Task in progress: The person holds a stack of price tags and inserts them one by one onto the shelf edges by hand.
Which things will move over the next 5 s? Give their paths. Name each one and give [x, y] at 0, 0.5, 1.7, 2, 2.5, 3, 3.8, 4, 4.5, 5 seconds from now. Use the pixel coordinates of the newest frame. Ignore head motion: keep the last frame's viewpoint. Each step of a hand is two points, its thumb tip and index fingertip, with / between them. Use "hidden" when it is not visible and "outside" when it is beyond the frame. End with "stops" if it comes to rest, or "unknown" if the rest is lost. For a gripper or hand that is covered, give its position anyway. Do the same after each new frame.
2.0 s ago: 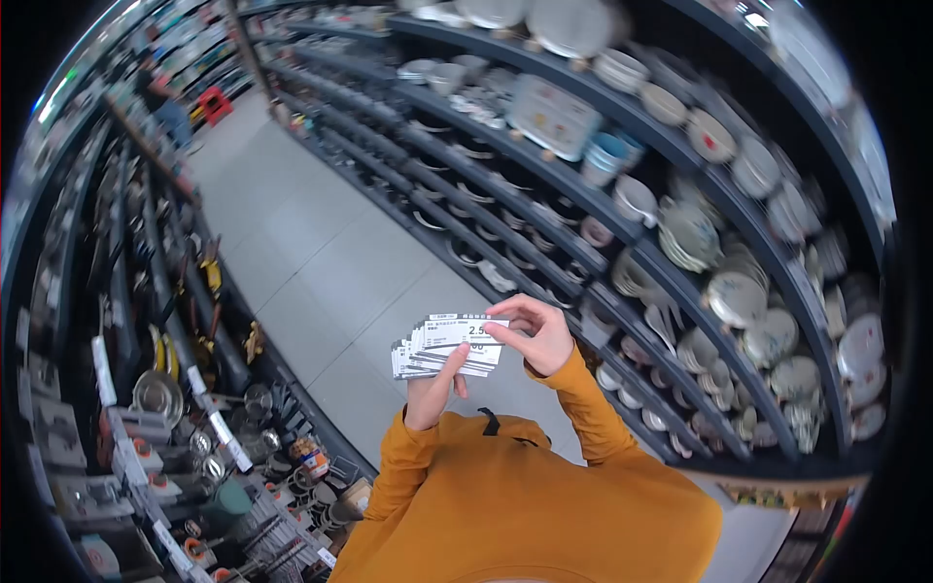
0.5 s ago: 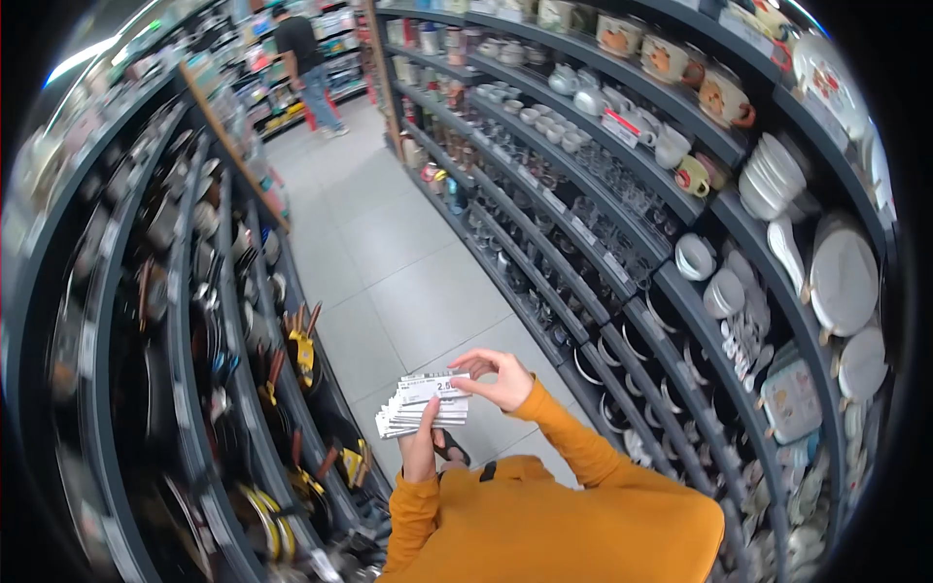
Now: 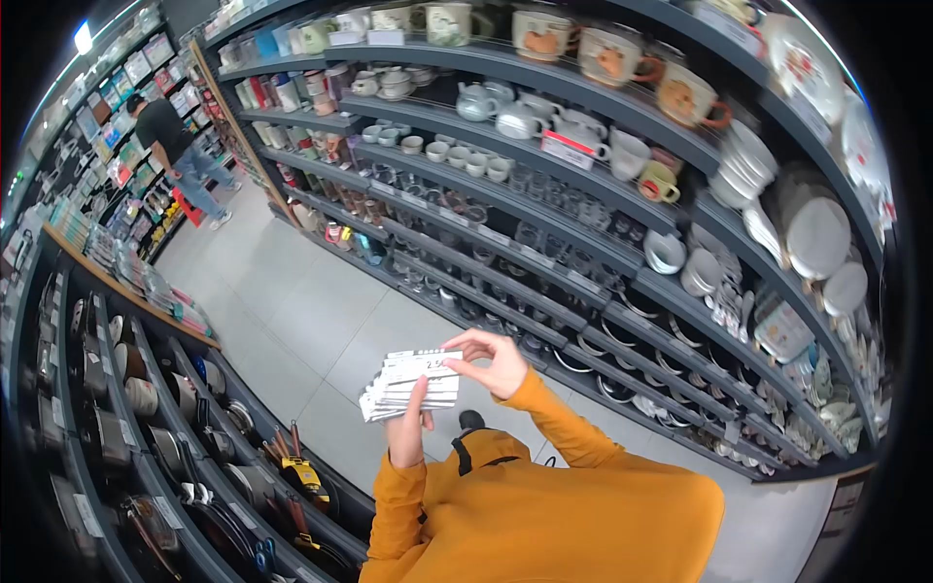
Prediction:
stack of white price tags: [408, 392] [334, 265] [250, 183] [263, 160] [235, 153] [228, 154] stops
2.50 price tag: [423, 364] [349, 249] [265, 151] [282, 127] [269, 51] [275, 48] [273, 56] [274, 57] [271, 58] [262, 59]
25.00 price tag: hidden hidden [253, 180] [267, 156] [238, 150] [231, 151] stops
left hand: [421, 381]/[420, 376] [341, 253]/[346, 254] [250, 178]/[262, 177] [263, 155]/[274, 160] [234, 150]/[241, 155] [228, 151]/[235, 153] [229, 154]/[236, 154] [228, 154]/[236, 153] [226, 156]/[234, 155] [226, 149]/[232, 147]
right hand: [450, 366]/[445, 351] [363, 237]/[363, 228] [269, 142]/[271, 138] [281, 125]/[286, 120] [264, 53]/[270, 51] [271, 46]/[276, 44] [271, 52]/[273, 51] [271, 53]/[274, 52] [267, 57]/[271, 54] [239, 80]/[244, 70]

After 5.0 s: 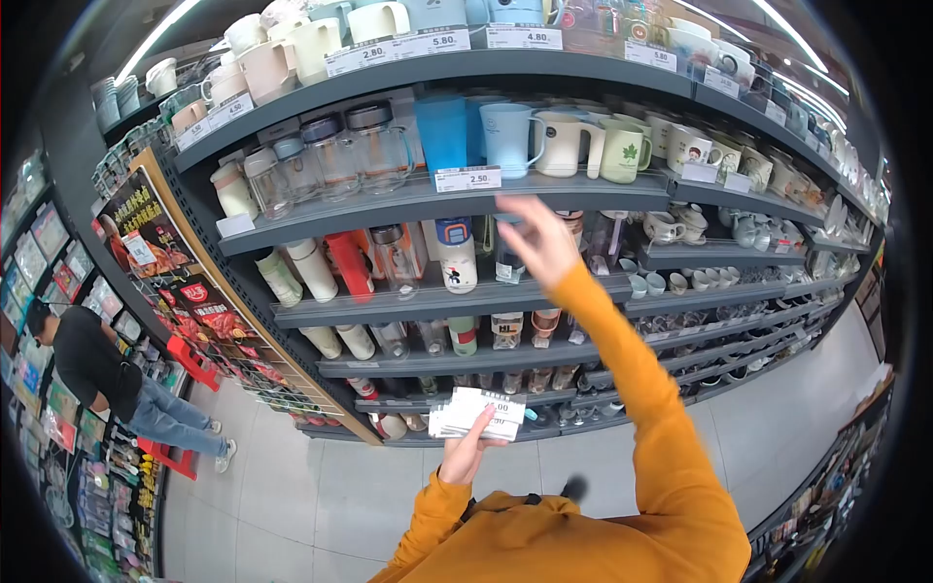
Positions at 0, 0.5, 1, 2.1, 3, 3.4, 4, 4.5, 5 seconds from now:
stack of white price tags: [477, 415] [493, 430] [469, 443] [478, 448] [501, 452] [500, 455] [505, 495] [456, 489] [327, 421]
25.00 price tag: [488, 405] [509, 423] [488, 428] [526, 317] [543, 314] [551, 320] [532, 409] [487, 397] [360, 286]
35.50 price tag: hidden hidden hidden [487, 447] [510, 453] [509, 450] [513, 490] [463, 485] [335, 418]
left hand: [486, 414]/[490, 403] [509, 423]/[511, 418] [487, 431]/[488, 423] [489, 444]/[496, 429] [509, 454]/[518, 433] [503, 449]/[517, 434] [511, 491]/[517, 477] [459, 486]/[467, 477] [329, 419]/[338, 415]
right hand: [507, 230]/[504, 204] [531, 438]/[535, 430] [507, 430]/[509, 431] [552, 326]/[550, 330] [571, 329]/[567, 329] [577, 335]/[569, 333] [555, 415]/[555, 391] [497, 405]/[503, 393] [360, 286]/[362, 281]

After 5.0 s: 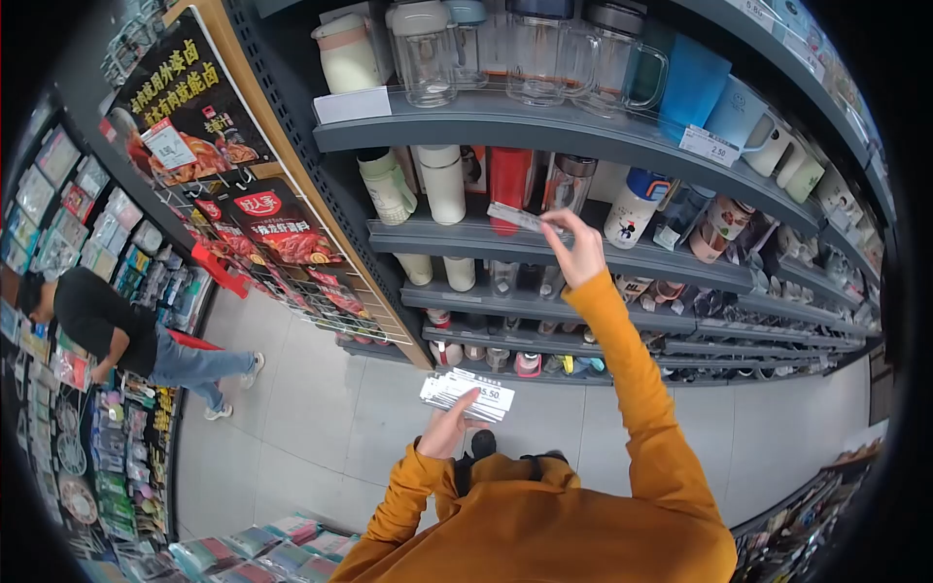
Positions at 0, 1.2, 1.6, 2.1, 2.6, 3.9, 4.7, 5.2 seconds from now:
stack of white price tags: [466, 395] [457, 369] [467, 332] [457, 308] [467, 304] [622, 445] [439, 364] [382, 330]
25.00 price tag: [525, 220] [507, 224] [501, 234] stops
35.50 price tag: [478, 391] [469, 367] [483, 328] [474, 302] [480, 297] [649, 431] [513, 164] [438, 76]
45.50 price tag: hidden hidden hidden hidden hidden hidden [460, 366] [401, 335]
left hand: [473, 394]/[479, 386] [463, 366]/[469, 358] [475, 332]/[481, 325] [463, 306]/[472, 296] [475, 302]/[483, 292] [639, 448]/[642, 426] [448, 365]/[459, 339] [387, 333]/[405, 314]
right hand: [547, 227]/[550, 220] [527, 223]/[525, 215] [519, 232]/[517, 225] [527, 242]/[523, 225] [560, 358]/[558, 350] [668, 444]/[673, 425] [562, 188]/[567, 171] [456, 64]/[455, 56]

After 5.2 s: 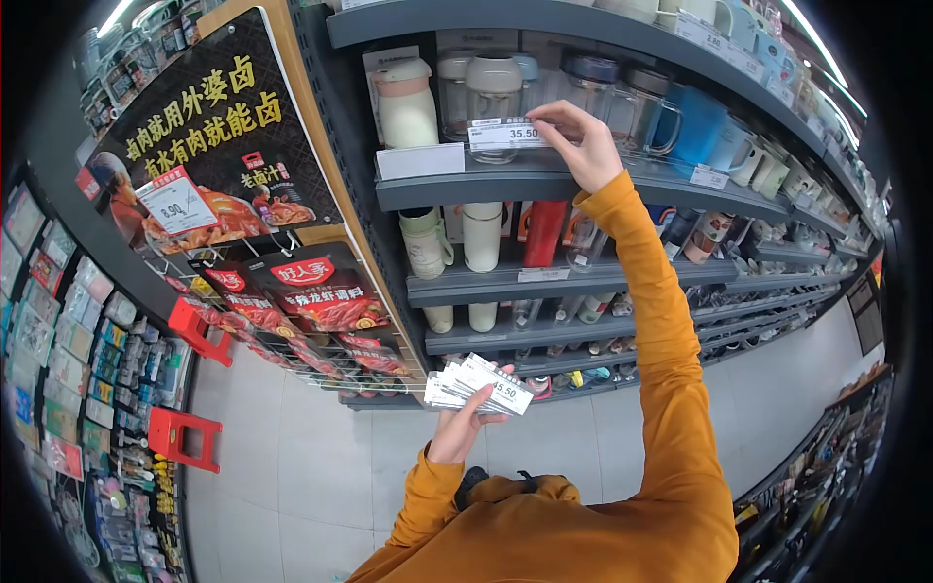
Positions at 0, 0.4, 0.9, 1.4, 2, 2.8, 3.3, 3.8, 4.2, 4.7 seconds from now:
stack of white price tags: [477, 386] [472, 376] [470, 378] [482, 382] [496, 377] [617, 399] [648, 412] [598, 413] [506, 401] [427, 389]
35.50 price tag: [507, 134] [510, 133] [512, 136] [514, 157] stops
45.50 price tag: [497, 386] [491, 376] [489, 379] [500, 382] [517, 375] [622, 382] [648, 396] [605, 389] [496, 279] [432, 269]
19.80 price tag: hidden hidden hidden hidden hidden hidden [666, 411] [613, 411] [518, 393] [437, 383]
left hand: [488, 387]/[492, 366] [481, 377]/[488, 358] [480, 378]/[484, 356] [493, 383]/[494, 361] [510, 376]/[512, 360] [631, 387]/[626, 378] [662, 401]/[655, 391] [610, 406]/[601, 393] [515, 393]/[508, 378] [431, 385]/[430, 371]
right hand: [539, 127]/[533, 118] [540, 127]/[535, 118] [543, 126]/[532, 121] [547, 149]/[536, 139] [551, 374]/[547, 370] [665, 392]/[661, 387] [685, 398]/[682, 392] [636, 389]/[632, 372] [530, 281]/[529, 274] [454, 264]/[448, 258]

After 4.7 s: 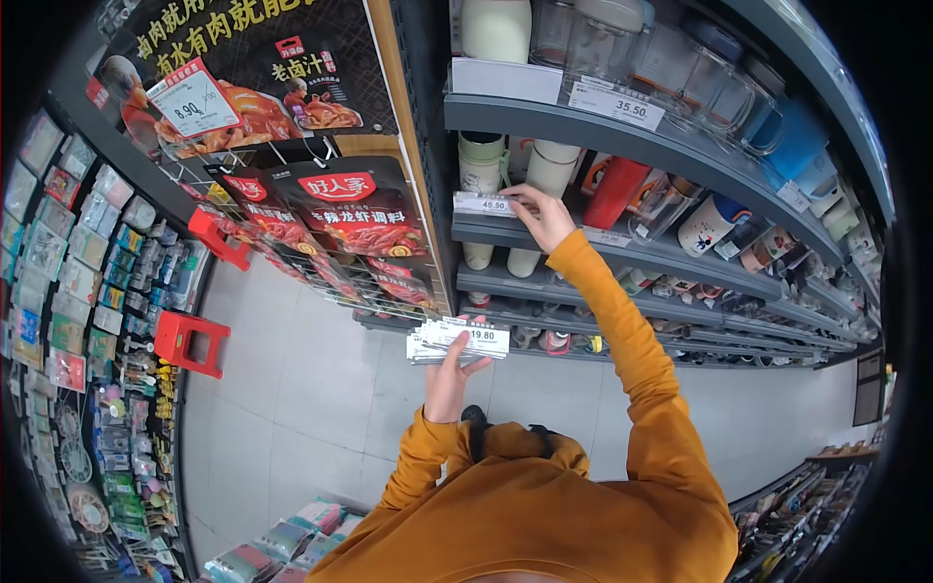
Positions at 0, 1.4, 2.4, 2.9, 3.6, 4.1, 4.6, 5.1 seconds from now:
stack of white price tags: [458, 340] [600, 403] [691, 440] [681, 411] [674, 346] [712, 359] [730, 360] [758, 355]
19.80 price tag: [471, 335] [635, 381] [719, 426] [710, 405] [711, 326] [705, 305] [695, 307] hidden
47.00 price tag: hidden [619, 402] [698, 437] [687, 413] [679, 350] [715, 358] [732, 357] [762, 343]
left hand: [464, 337]/[465, 319] [614, 401]/[609, 379] [703, 437]/[697, 421] [690, 414]/[684, 399] [682, 350]/[676, 339] [718, 361]/[710, 352] [736, 361]/[728, 353] [767, 348]/[756, 341]
right hand: [513, 204]/[507, 195] [660, 390]/[659, 394] [729, 437]/[726, 435] [721, 418]/[722, 404] [722, 333]/[723, 329] [713, 309]/[713, 307] [704, 313]/[701, 307] [775, 345]/[769, 343]

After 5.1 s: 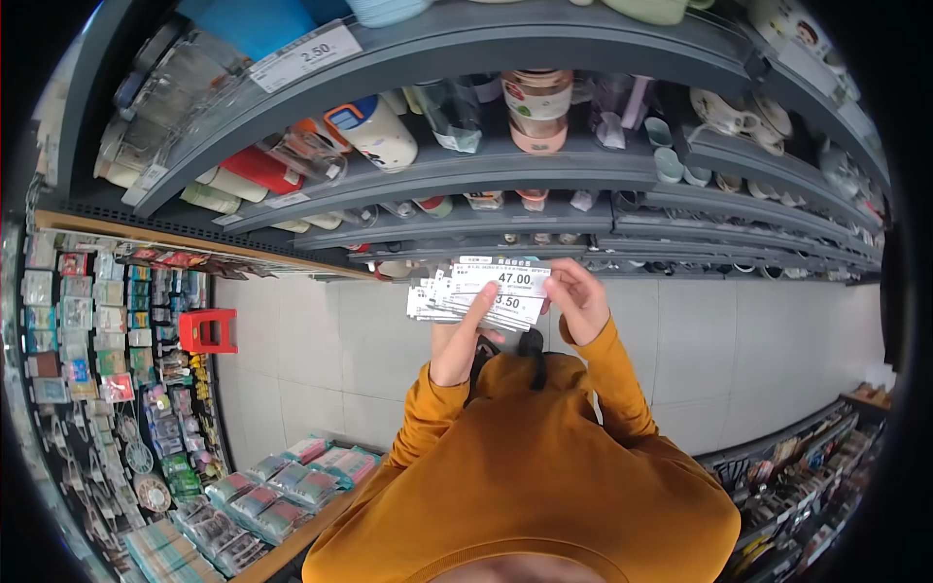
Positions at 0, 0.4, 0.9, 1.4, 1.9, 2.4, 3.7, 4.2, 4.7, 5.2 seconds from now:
stack of white price tags: [469, 302] [502, 308] [493, 316] [481, 318] [468, 324] [473, 323] [476, 333] [513, 356] [426, 423] [342, 466]
47.00 price tag: [503, 277] [535, 281] [529, 285] [564, 152] [547, 144] [544, 144] [538, 160] stops
3.50 price tag: [500, 305] [530, 312] [523, 317] [505, 315] [490, 318] [495, 318] [497, 326] [551, 340] [466, 407] [366, 453]
left hand: [491, 289]/[487, 274] [518, 307]/[520, 281] [507, 312]/[503, 289] [491, 319]/[465, 281] [479, 323]/[469, 292] [483, 325]/[460, 288] [486, 334]/[469, 301] [526, 364]/[532, 335] [436, 433]/[444, 408] [344, 472]/[351, 450]
right hand: [547, 280]/[538, 275] [567, 293]/[577, 299] [558, 300]/[569, 303] [593, 162]/[593, 153] [576, 146]/[574, 133] [578, 147]/[568, 135] [534, 313]/[525, 297] [561, 351]/[565, 349] [475, 420]/[481, 411] [373, 467]/[376, 456]

